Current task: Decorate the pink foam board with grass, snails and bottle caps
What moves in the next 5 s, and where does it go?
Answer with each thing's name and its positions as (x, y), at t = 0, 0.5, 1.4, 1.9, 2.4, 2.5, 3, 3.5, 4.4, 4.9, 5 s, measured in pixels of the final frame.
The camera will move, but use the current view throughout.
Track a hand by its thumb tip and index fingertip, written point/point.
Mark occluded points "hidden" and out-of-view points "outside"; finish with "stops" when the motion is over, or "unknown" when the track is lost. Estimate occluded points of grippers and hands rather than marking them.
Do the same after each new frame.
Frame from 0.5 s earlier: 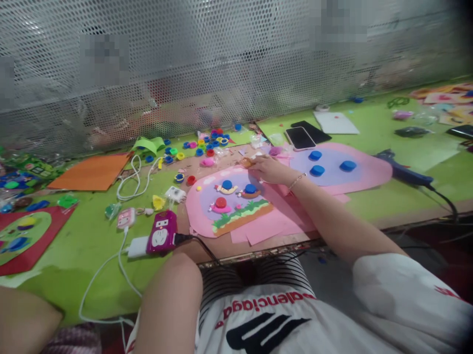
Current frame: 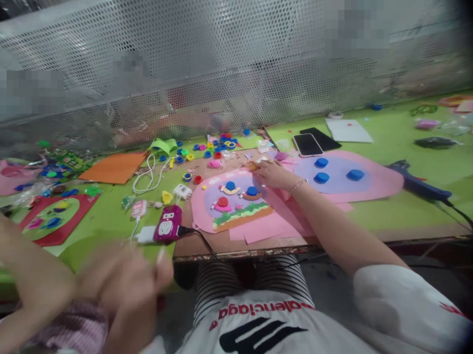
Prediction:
small clear bag of orange-yellow beads: (252, 166) (252, 166) (252, 164) (250, 160) (247, 155) (245, 157) (240, 168) (243, 170) (234, 178) stops

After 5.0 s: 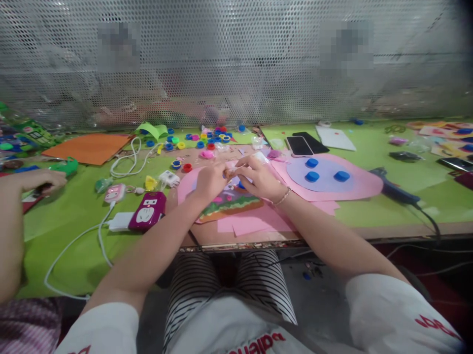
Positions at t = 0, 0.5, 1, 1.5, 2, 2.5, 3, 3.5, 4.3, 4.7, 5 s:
small clear bag of orange-yellow beads: (228, 171) (231, 172) (232, 174) (233, 176) (234, 178) (234, 180) (237, 172) (229, 176) (234, 169) (239, 170) (249, 150)
left hand: (229, 173)/(226, 175) (228, 175)/(226, 176) (228, 177)/(228, 177) (234, 178)/(228, 179) (235, 178)/(229, 180) (232, 180)/(229, 181) (235, 178)/(227, 180) (235, 179)/(226, 183) (236, 175)/(225, 178) (235, 169)/(232, 166) (226, 167)/(225, 163)
right hand: (242, 175)/(233, 176) (232, 176)/(229, 178) (230, 178)/(232, 184) (233, 179)/(234, 181) (237, 176)/(236, 179) (235, 181)/(233, 183) (244, 160)/(244, 167) (234, 177)/(233, 180) (243, 170)/(234, 164) (244, 162)/(244, 163) (261, 152)/(258, 149)

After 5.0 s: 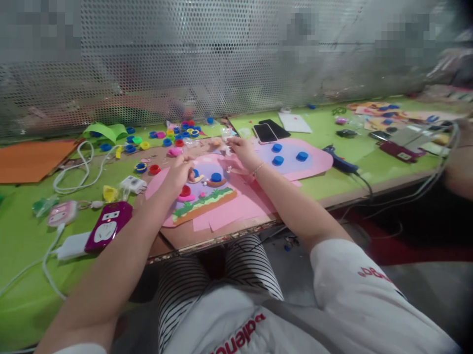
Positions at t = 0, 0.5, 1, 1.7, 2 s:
left hand: (194, 164)/(193, 160) (197, 154)/(194, 164) (204, 167)/(195, 161) (202, 164)/(197, 161) (196, 159)/(194, 159)
right hand: (228, 144)/(225, 142) (227, 151)/(222, 145) (214, 155)/(219, 150) (209, 161)/(211, 160) (207, 160)/(205, 157)

